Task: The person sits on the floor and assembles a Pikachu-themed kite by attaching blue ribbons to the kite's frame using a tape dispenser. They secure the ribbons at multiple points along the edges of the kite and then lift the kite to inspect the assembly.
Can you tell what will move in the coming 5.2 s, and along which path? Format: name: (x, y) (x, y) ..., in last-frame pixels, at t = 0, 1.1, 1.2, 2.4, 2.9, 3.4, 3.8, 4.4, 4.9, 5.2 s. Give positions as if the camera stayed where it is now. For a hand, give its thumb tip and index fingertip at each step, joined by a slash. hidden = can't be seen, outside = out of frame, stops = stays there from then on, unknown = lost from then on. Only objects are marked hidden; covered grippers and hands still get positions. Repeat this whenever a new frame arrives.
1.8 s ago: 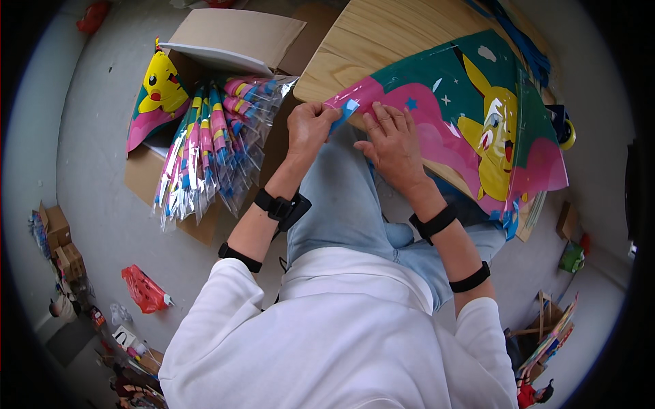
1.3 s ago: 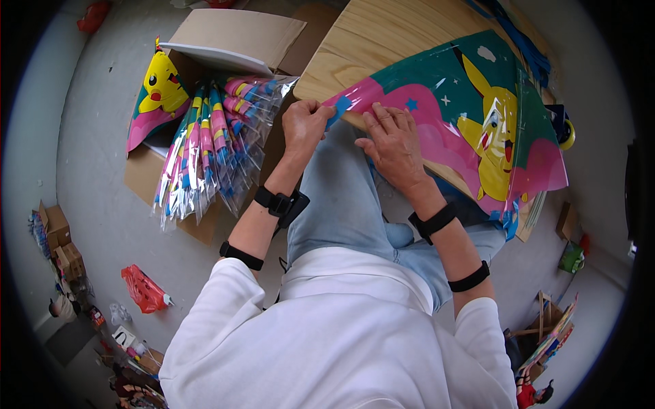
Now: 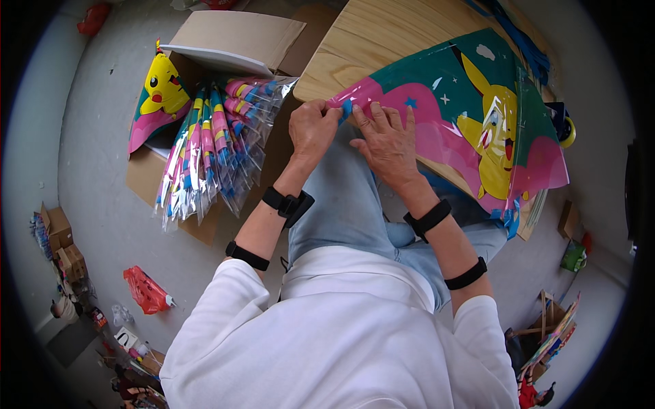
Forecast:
Pikachu kite: (469, 119) (470, 119) (470, 119) (471, 119) (471, 119) (471, 119) (471, 119) (482, 121) (470, 112) (468, 110)
left hand: (339, 109)/(331, 115) (327, 100)/(315, 99) (327, 100)/(315, 99) (339, 131)/(345, 108) (339, 132)/(343, 110) (338, 134)/(344, 109) (336, 135)/(343, 109) (328, 136)/(336, 109) (319, 136)/(329, 109) (322, 136)/(332, 108)
right hand: (356, 142)/(359, 104) (351, 143)/(354, 108) (351, 143)/(354, 108) (352, 144)/(354, 107) (358, 147)/(368, 109) (353, 144)/(356, 108) (352, 144)/(355, 109) (557, 162)/(558, 166) (508, 167)/(511, 168) (559, 159)/(557, 161)

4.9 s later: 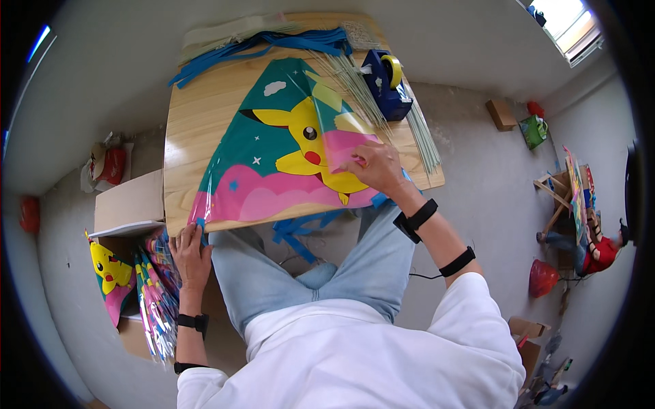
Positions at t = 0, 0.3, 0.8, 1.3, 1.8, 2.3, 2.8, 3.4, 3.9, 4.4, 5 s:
piece of clear tape: hidden hidden hidden (407, 118) (406, 114) (409, 108) (409, 112) (205, 213) (213, 210) stops
right hand: (354, 155)/(359, 152) (414, 93)/(416, 96) (413, 94)/(411, 95) (420, 112)/(411, 118) (408, 112)/(408, 114) (407, 107)/(407, 111) (410, 114)/(409, 118) (209, 208)/(211, 208) (215, 202)/(214, 201) (216, 203)/(217, 200) (215, 210)/(215, 202)

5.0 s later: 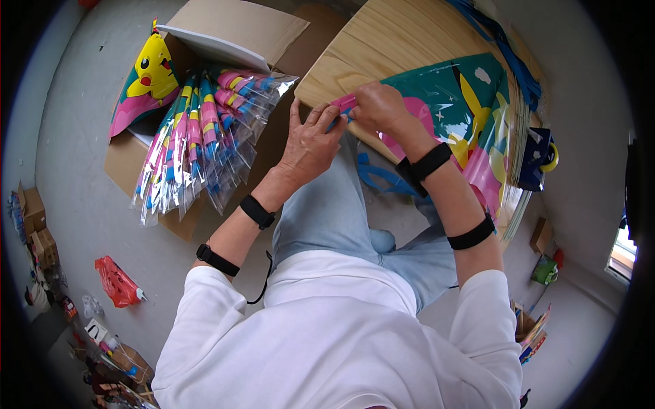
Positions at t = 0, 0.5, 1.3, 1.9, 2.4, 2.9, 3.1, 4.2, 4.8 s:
Pikachu kite: (456, 132) (456, 132) (456, 132) (456, 132) (463, 132) (456, 127) (457, 131) (531, 232) (526, 242)
blue ribbon: (345, 117) (345, 117) (345, 117) (345, 117) (334, 122) (323, 127) (324, 126) (468, 299) (407, 260)
left hand: (334, 143)/(345, 116) (336, 146)/(348, 121) (337, 145)/(346, 121) (335, 145)/(337, 126) (346, 109)/(345, 93) (330, 111)/(325, 99) (325, 105)/(319, 94) unknown
right hand: (356, 113)/(361, 105) (359, 112)/(361, 105) (362, 105)/(374, 99) (398, 100)/(410, 104) (522, 170)/(524, 168) (481, 161)/(483, 159) (489, 158)/(489, 156) (578, 280)/(578, 283) (573, 289)/(572, 291)

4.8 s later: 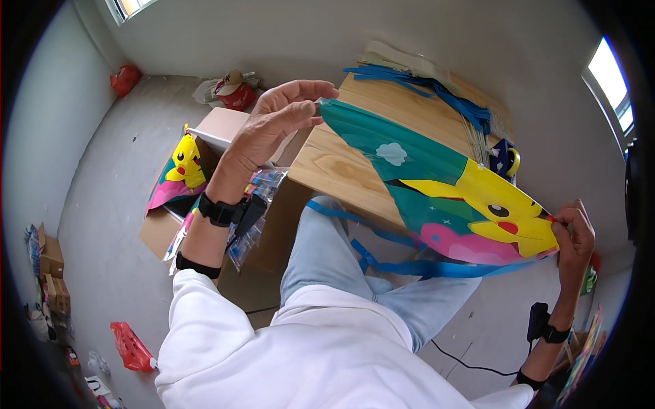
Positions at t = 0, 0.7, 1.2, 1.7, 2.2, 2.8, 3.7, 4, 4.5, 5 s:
Pikachu kite: (455, 199) (455, 205) (458, 210) (455, 211) (442, 223) (423, 229) (423, 234) (426, 233) (423, 237) (405, 208)
blue ribbon: (333, 213) (334, 209) (338, 207) (343, 207) (357, 210) (366, 204) (369, 206) (370, 206) (375, 209) hidden
left hand: (307, 99)/(327, 87) (350, 124)/(354, 104) (367, 127)/(360, 118) (361, 108)/(370, 104) (398, 138)/(399, 138) (407, 152)/(412, 142) (404, 165)/(409, 159) (400, 156)/(411, 148) (409, 155)/(412, 148) (318, 80)/(319, 84)
right hand: (559, 223)/(558, 226) (557, 238)/(557, 240) (552, 243)/(552, 243) (552, 244)/(551, 245) (537, 237)/(536, 221) (436, 182)/(437, 181) (433, 184)/(436, 181) (435, 183)/(437, 181) (430, 183)/(430, 183) (471, 247)/(472, 232)

